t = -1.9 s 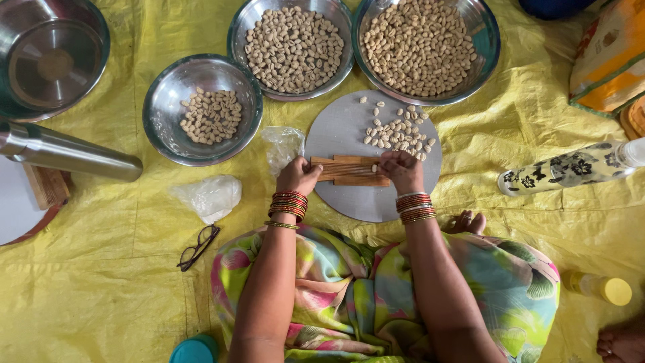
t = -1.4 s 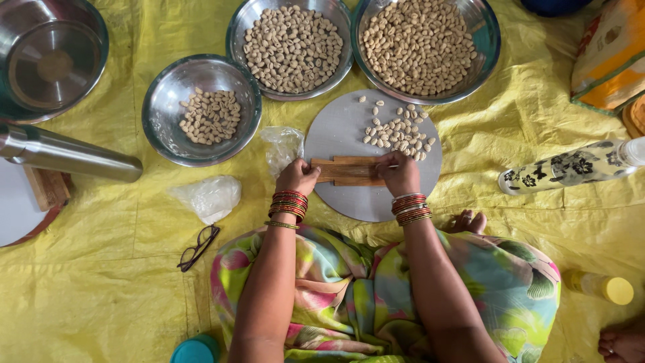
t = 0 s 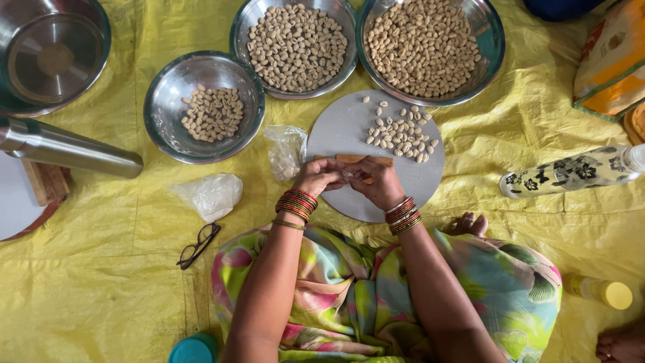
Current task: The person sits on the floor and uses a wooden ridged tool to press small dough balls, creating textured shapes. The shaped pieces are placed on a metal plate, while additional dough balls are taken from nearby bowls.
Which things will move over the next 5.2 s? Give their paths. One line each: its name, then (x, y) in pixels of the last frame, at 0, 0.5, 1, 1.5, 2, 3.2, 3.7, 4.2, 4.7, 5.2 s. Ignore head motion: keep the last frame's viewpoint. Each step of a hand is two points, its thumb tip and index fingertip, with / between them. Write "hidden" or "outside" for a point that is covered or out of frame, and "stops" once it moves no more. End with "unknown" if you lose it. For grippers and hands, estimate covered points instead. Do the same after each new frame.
small dough piece: hidden (350, 175) (370, 158) hidden hidden hidden (358, 171) (362, 170) (367, 169) (371, 169)
left hand: (341, 174)/(344, 167) (342, 171)/(333, 160) (342, 171)/(336, 161) (326, 161)/(329, 159) (307, 162)/(305, 173) (335, 159)/(330, 165) stops
right hand: (349, 182)/(347, 168) (353, 180)/(353, 170) (371, 162)/(372, 154) (382, 153)/(382, 148) (377, 164)/(377, 161) (371, 167)/(368, 163) (361, 171)/(359, 166) (367, 170)/(366, 168) (374, 169)/(373, 168) (380, 171)/(379, 169)

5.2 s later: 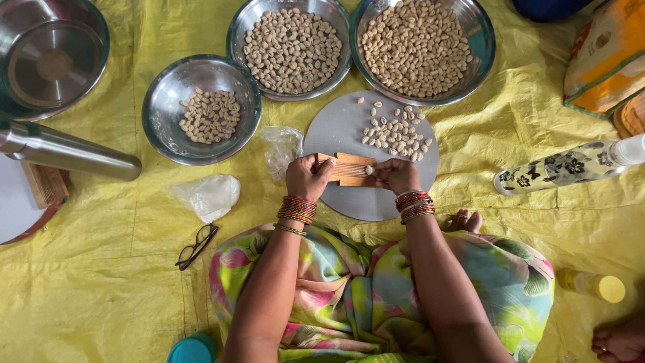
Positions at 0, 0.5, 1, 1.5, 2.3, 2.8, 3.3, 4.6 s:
small dough piece: (369, 169) (366, 159) (362, 148) (358, 135) (350, 140) stops
left hand: (334, 159)/(326, 167) (333, 158)/(324, 165) (320, 163)/(307, 174) (328, 171)/(335, 161) (345, 169)/(342, 158) (321, 168)/(305, 159) (317, 166)/(297, 158) (334, 161)/(317, 167)
right hand: (377, 170)/(377, 169) (369, 170)/(371, 165) (392, 159)/(383, 158) (388, 155)/(380, 136) (356, 175)/(353, 168) (373, 162)/(368, 161) (374, 165)/(370, 160) (362, 171)/(361, 165)

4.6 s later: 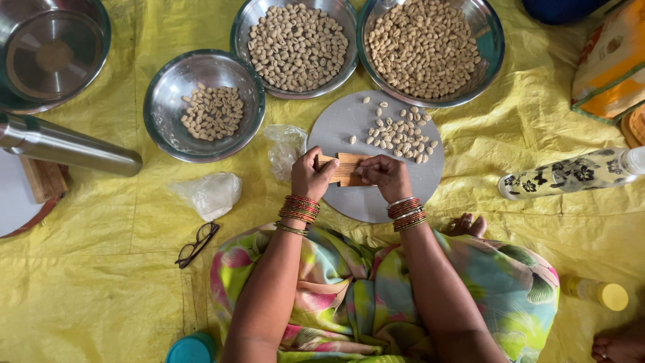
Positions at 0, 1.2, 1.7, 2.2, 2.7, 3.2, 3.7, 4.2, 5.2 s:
small dough piece: (360, 169) (368, 169) (372, 169) (375, 168) (370, 144) (364, 116) (360, 111) stops
left hand: (336, 160)/(320, 166) (336, 160)/(319, 167) (335, 159)/(318, 165) (325, 155)/(315, 160) (317, 163)/(296, 152) (318, 170)/(309, 160) (301, 171)/(279, 157) (289, 168)/(285, 166) (289, 162)/(284, 153)
right hand: (364, 171)/(363, 165) (374, 168)/(373, 165) (381, 169)/(378, 166) (382, 163)/(377, 164) (385, 165)/(383, 161) (389, 151)/(390, 131) (376, 170)/(366, 159) (352, 181)/(357, 163) (357, 180)/(359, 163)

